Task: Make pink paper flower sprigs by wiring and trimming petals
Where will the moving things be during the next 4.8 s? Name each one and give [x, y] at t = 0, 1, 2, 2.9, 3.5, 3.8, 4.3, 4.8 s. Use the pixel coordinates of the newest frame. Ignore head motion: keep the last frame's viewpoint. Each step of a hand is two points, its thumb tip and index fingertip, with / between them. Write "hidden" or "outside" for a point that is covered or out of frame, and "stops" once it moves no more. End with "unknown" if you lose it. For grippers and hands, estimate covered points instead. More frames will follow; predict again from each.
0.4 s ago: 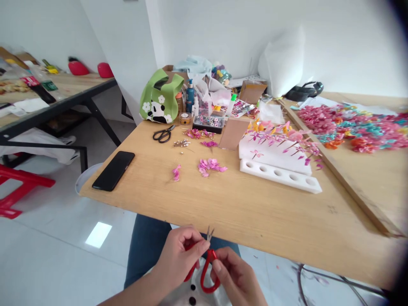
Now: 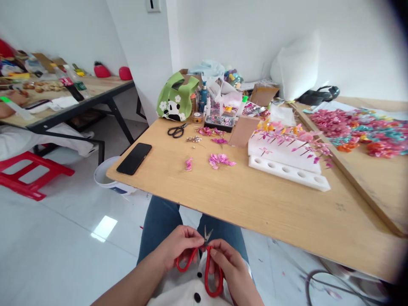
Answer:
red-handled scissors: [203, 258] [204, 231] [209, 234] [209, 233] [209, 234] [209, 233] [209, 233] [207, 239]
left hand: [207, 238]/[203, 246] [200, 218]/[204, 223] [202, 222]/[210, 217] [203, 220]/[211, 217] [203, 222]/[211, 217] [203, 222]/[211, 217] [203, 223]/[211, 218] [201, 230]/[209, 223]
right hand: [210, 245]/[207, 251] [214, 228]/[212, 225] [220, 233]/[218, 227] [218, 229]/[218, 228] [219, 229]/[219, 229] [219, 229]/[220, 228] [219, 230]/[220, 229] [216, 234]/[216, 232]

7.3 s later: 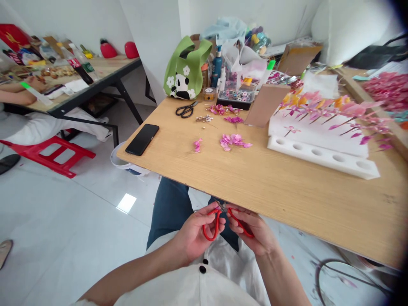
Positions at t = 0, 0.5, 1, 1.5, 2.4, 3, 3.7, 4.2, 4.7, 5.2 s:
red-handled scissors: [224, 218] [221, 234] [234, 251] [230, 259] [225, 248] [221, 231] [219, 227] [247, 214] [251, 183] [258, 178]
small pink petal sprig on wire: hidden hidden hidden hidden hidden hidden hidden [199, 201] [213, 205] [228, 197]
left hand: [215, 215]/[217, 203] [213, 229]/[218, 216] [224, 242]/[232, 230] [224, 247]/[234, 241] [217, 237]/[226, 228] [220, 218]/[221, 214] [212, 203]/[213, 203] [201, 203]/[203, 198] [213, 203]/[214, 203] [232, 194]/[229, 196]
right hand: [231, 210]/[227, 205] [226, 222]/[227, 225] [258, 225]/[258, 234] [227, 231]/[230, 234] [243, 224]/[240, 233] [226, 224]/[226, 227] [226, 220]/[225, 225] [254, 209]/[253, 207] [256, 177]/[257, 172] [231, 192]/[230, 206]

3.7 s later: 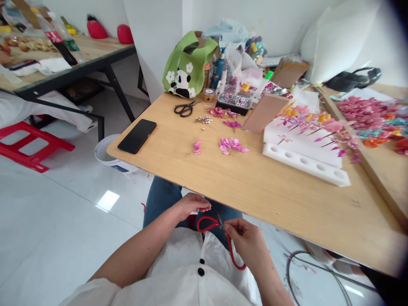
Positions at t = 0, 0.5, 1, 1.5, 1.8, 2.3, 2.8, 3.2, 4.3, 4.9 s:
red-handled scissors: [221, 232] [251, 220] [253, 189] [264, 186] [255, 187] [258, 197] [265, 181] [248, 173] [244, 191] [245, 197]
small pink petal sprig on wire: hidden [199, 204] [218, 211] [234, 204] [229, 187] [232, 179] [235, 172] [234, 175] [226, 175] [229, 181]
left hand: [212, 206]/[211, 206] [201, 207]/[202, 201] [219, 209]/[219, 209] [239, 201]/[234, 203] [234, 184]/[229, 189] [233, 174]/[229, 178] [236, 171]/[234, 172] [233, 171]/[232, 174] [229, 173]/[227, 177] [232, 179]/[229, 184]
right hand: [226, 225]/[224, 229] [256, 215]/[253, 212] [257, 183]/[257, 178] [237, 199]/[234, 212] [248, 191]/[250, 185] [257, 199]/[256, 199] [257, 182]/[261, 183] [235, 176]/[244, 167] [241, 191]/[224, 189] [242, 195]/[223, 196]

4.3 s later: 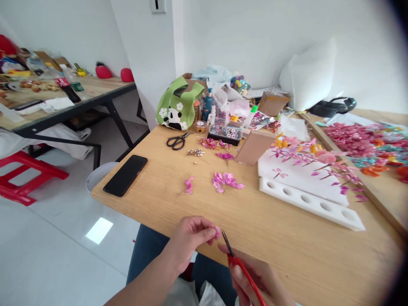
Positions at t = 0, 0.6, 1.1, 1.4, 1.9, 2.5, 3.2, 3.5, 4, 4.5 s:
red-handled scissors: [237, 265] [240, 275] [239, 274] [239, 273] [243, 274] [252, 258] [250, 256] [249, 254] [260, 254] [269, 246]
small pink petal sprig on wire: [217, 232] [220, 242] [220, 241] [220, 241] [222, 243] [233, 254] [231, 253] [230, 255] [228, 255] [219, 246]
left hand: [220, 231]/[219, 234] [224, 240]/[221, 245] [223, 239]/[221, 243] [224, 240]/[222, 244] [225, 242]/[224, 244] [234, 256]/[229, 246] [230, 250]/[233, 246] [227, 253]/[233, 249] [231, 257]/[232, 255] [218, 244]/[217, 250]
right hand: [235, 261]/[218, 245] [236, 268]/[217, 255] [236, 267]/[215, 254] [236, 266]/[215, 255] [239, 264]/[221, 256] [236, 247]/[236, 229] [238, 247]/[237, 229] [238, 247]/[236, 228] [247, 245]/[246, 225] [276, 243]/[266, 233]

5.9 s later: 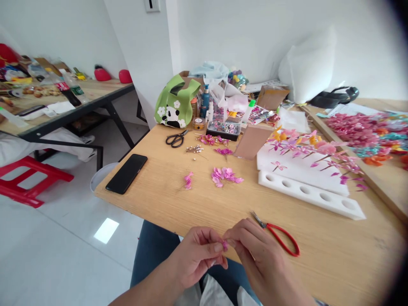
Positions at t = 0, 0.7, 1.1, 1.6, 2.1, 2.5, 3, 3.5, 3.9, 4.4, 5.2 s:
small pink petal sprig on wire: [224, 245] [224, 244] [223, 242] [223, 240] [233, 232] [228, 232] [225, 235] [227, 232] [226, 231] [226, 227] [218, 218]
left hand: [224, 245]/[223, 250] [223, 243]/[223, 250] [224, 242]/[220, 249] [223, 240]/[220, 249] [222, 240]/[219, 251] [220, 236]/[222, 235] [229, 233]/[222, 240] [227, 228]/[223, 237] [226, 227]/[222, 238] [224, 226]/[221, 233] [214, 220]/[211, 227]
right hand: [233, 238]/[219, 244] [230, 236]/[227, 248] [229, 234]/[226, 246] [231, 238]/[223, 237] [238, 227]/[236, 235] [236, 228]/[232, 236] [233, 232]/[226, 238] [237, 231]/[229, 234] [235, 229]/[227, 230] [234, 226]/[230, 227] [227, 212]/[226, 218]

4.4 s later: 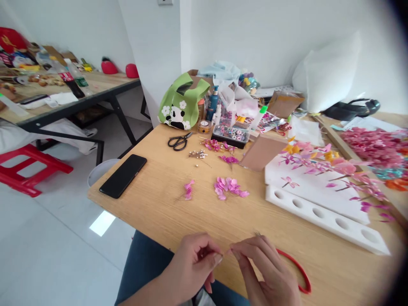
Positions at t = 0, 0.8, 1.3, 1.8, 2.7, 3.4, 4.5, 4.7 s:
small pink petal sprig on wire: [228, 251] [219, 239] [218, 246] [212, 250] [214, 237] [214, 237] hidden hidden
pink wired petal: [188, 196] [188, 196] [188, 196] [188, 196] [187, 195] [194, 208] [190, 207] [189, 207]
left hand: [227, 254]/[222, 259] [215, 244]/[211, 251] [217, 252]/[211, 257] [212, 248]/[208, 257] [185, 197]/[188, 199] [186, 206]/[188, 212] [184, 205]/[185, 210] [183, 206]/[184, 211]
right hand: [239, 254]/[234, 257] [232, 237]/[229, 243] [222, 242]/[216, 246] [215, 248]/[210, 255] [220, 230]/[213, 227] [217, 229]/[211, 227] [200, 210]/[190, 200] [194, 210]/[186, 210]

